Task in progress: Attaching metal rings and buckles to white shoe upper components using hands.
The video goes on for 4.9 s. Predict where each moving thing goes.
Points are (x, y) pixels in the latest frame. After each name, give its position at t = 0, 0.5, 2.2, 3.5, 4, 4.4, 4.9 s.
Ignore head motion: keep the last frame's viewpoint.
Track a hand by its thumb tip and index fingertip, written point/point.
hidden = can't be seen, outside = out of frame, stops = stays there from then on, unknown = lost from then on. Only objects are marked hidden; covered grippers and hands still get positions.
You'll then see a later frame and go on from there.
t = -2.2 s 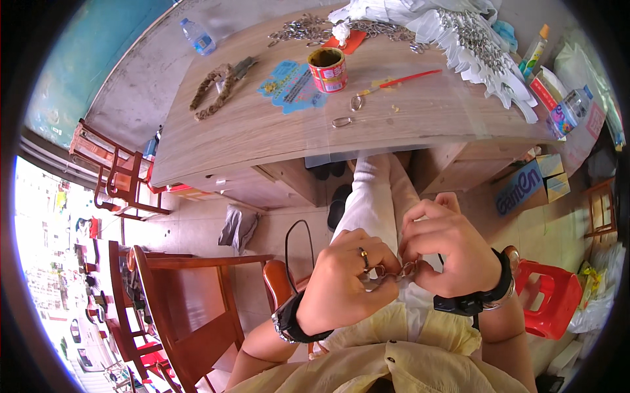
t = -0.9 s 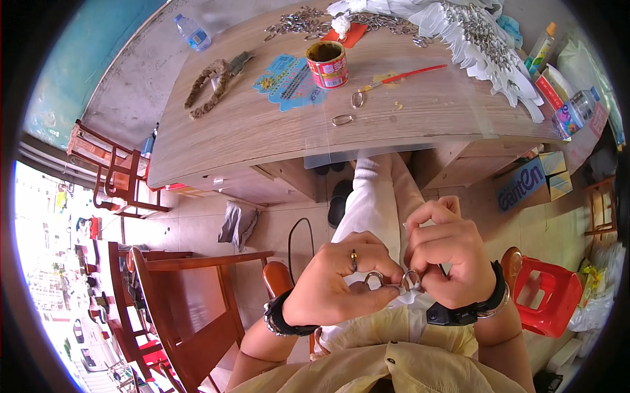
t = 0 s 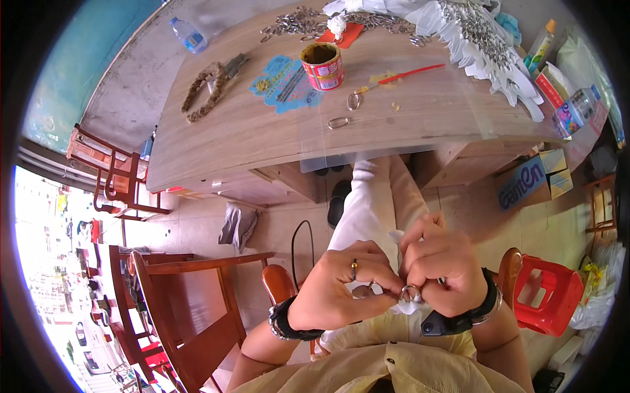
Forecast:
white scalloped shoe upper piece: (406, 306) (399, 313) (404, 310) (403, 307) (405, 309) (399, 297) (373, 199)
oval metal ring: (409, 294) (405, 303) (408, 297) (407, 291) (408, 297) (401, 284) (360, 217)
left hand: (389, 307)/(393, 295) (381, 313)/(387, 302) (388, 311)/(394, 296) (389, 301)/(402, 291) (389, 301)/(402, 293) (381, 291)/(392, 284) (356, 236)/(359, 225)
right hand: (427, 283)/(422, 290) (424, 289)/(419, 298) (431, 287)/(426, 291) (432, 282)/(429, 286) (430, 287)/(428, 288) (429, 277)/(416, 273) (469, 214)/(447, 213)

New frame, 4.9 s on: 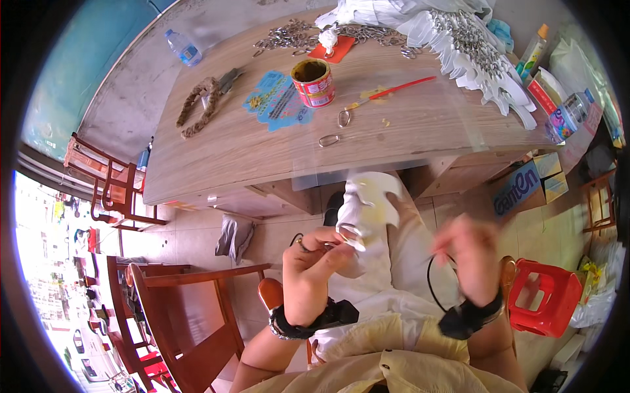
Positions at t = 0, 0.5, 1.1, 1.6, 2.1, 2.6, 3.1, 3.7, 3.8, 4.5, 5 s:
white scalloped shoe upper piece: (362, 218) (350, 198) (368, 153) (371, 134) (398, 134) (399, 134) (399, 136) (402, 138) (401, 138) (390, 150) (385, 149)
oval metal ring: (349, 236) (337, 222) (403, 154) (403, 152) (404, 154) (404, 152) (405, 152) (406, 151) (405, 151) (406, 156) (405, 159)
left hand: (346, 253)/(348, 243) (359, 237)/(335, 217) (393, 196)/(393, 181) (390, 156)/(393, 143) (392, 154)/(393, 141) (392, 148)/(389, 139) (389, 148)/(386, 138) (386, 155)/(384, 140) (390, 153)/(389, 138) (374, 162)/(385, 146) (380, 167)/(390, 147)
right hand: (456, 230)/(435, 229) (375, 214)/(369, 204) (406, 129)/(411, 128) (417, 142)/(408, 132) (413, 148)/(412, 139) (415, 145)/(415, 136) (417, 145)/(419, 136) (415, 149)/(418, 138) (414, 147)/(414, 135) (425, 154)/(407, 136) (428, 159)/(413, 141)

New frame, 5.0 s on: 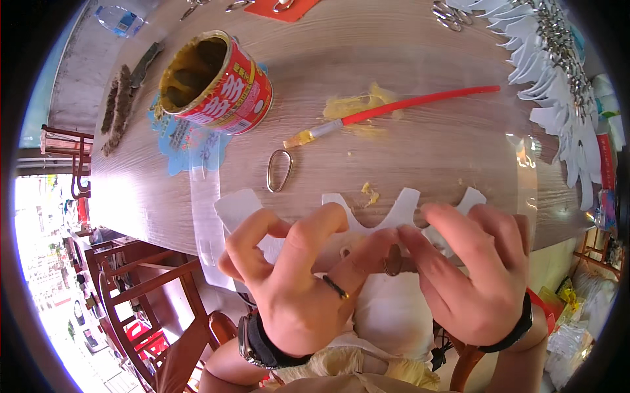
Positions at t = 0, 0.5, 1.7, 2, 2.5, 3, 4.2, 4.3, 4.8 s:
white scalloped shoe upper piece: (362, 229) (358, 225) (363, 225) (366, 217) (369, 217) (367, 226) (346, 218) stops
oval metal ring: (393, 261) (390, 251) (392, 248) (397, 243) (395, 243) (394, 249) hidden hidden hidden
left hand: (348, 256)/(372, 232) (335, 276)/(372, 235) (370, 282)/(386, 230) (361, 261)/(377, 225) (360, 252)/(373, 232) (367, 263)/(385, 224) (388, 264)/(403, 238) (389, 263)/(405, 238) (395, 279)/(407, 230)
right hand: (435, 258)/(420, 234) (422, 276)/(431, 250) (440, 274)/(428, 224) (417, 257)/(411, 236) (411, 240)/(429, 242) (477, 269)/(452, 221) (463, 264)/(453, 213) (470, 266)/(465, 206) (452, 270)/(446, 230)

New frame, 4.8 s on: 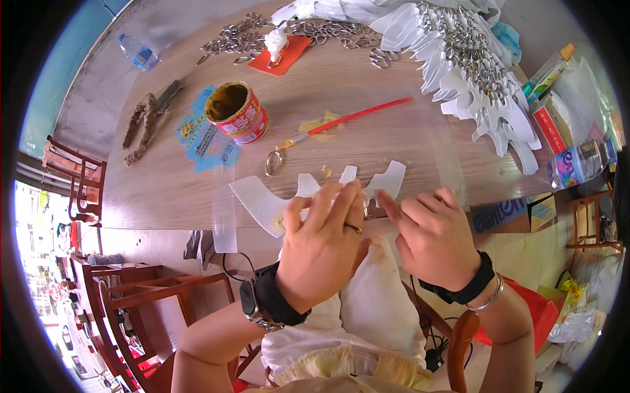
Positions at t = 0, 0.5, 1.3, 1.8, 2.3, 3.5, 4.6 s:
white scalloped shoe upper piece: (317, 195) (324, 201) (320, 209) (311, 197) (339, 196) (316, 190) (323, 219)
oval metal ring: hidden hidden hidden (342, 200) (348, 207) hidden (359, 230)
left hand: (360, 245)/(359, 199) (363, 226)/(366, 205) (349, 246)/(357, 211) (356, 247)/(365, 195) (338, 244)/(330, 185) (339, 245)/(335, 192) (343, 271)/(358, 250)
right hand: (402, 230)/(386, 196) (404, 243)/(397, 228) (408, 240)/(391, 214) (419, 222)/(397, 166) (412, 223)/(385, 199) (382, 228)/(364, 179) outside/(192, 381)

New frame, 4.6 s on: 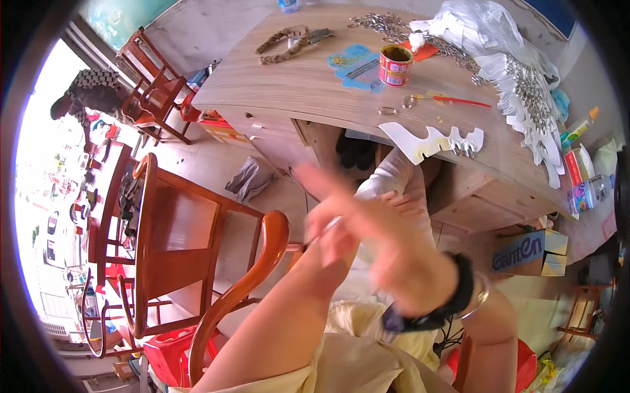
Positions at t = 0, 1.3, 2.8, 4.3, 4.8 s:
right hand: (396, 275)/(311, 191) (357, 386)/(279, 287) (339, 391)/(261, 300) (232, 378)/(168, 287) (232, 361)/(182, 265)

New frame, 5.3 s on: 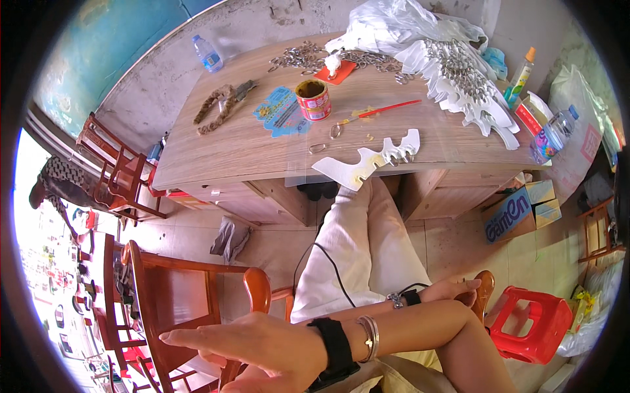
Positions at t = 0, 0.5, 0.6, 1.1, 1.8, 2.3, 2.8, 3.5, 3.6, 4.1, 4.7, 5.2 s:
white scalloped shoe upper piece: (367, 161) (367, 161) (367, 161) (367, 161) (367, 161) (367, 161) (367, 161) (343, 162) (345, 148) (376, 191) (283, 208) (305, 197)
oval metal ring: (394, 160) (394, 160) (394, 160) (394, 160) (394, 160) (394, 160) (394, 160) (394, 162) (387, 172) (339, 233) (263, 205) (305, 195)
right hand: outside/(167, 334) outside/(171, 338) outside/(171, 335) outside/(176, 320) outside/(172, 335) (223, 390)/(175, 317) (226, 374)/(181, 299) (343, 169)/(343, 156) (347, 152)/(352, 146) (418, 169)/(405, 166) (387, 193)/(372, 218) (320, 156)/(328, 147)

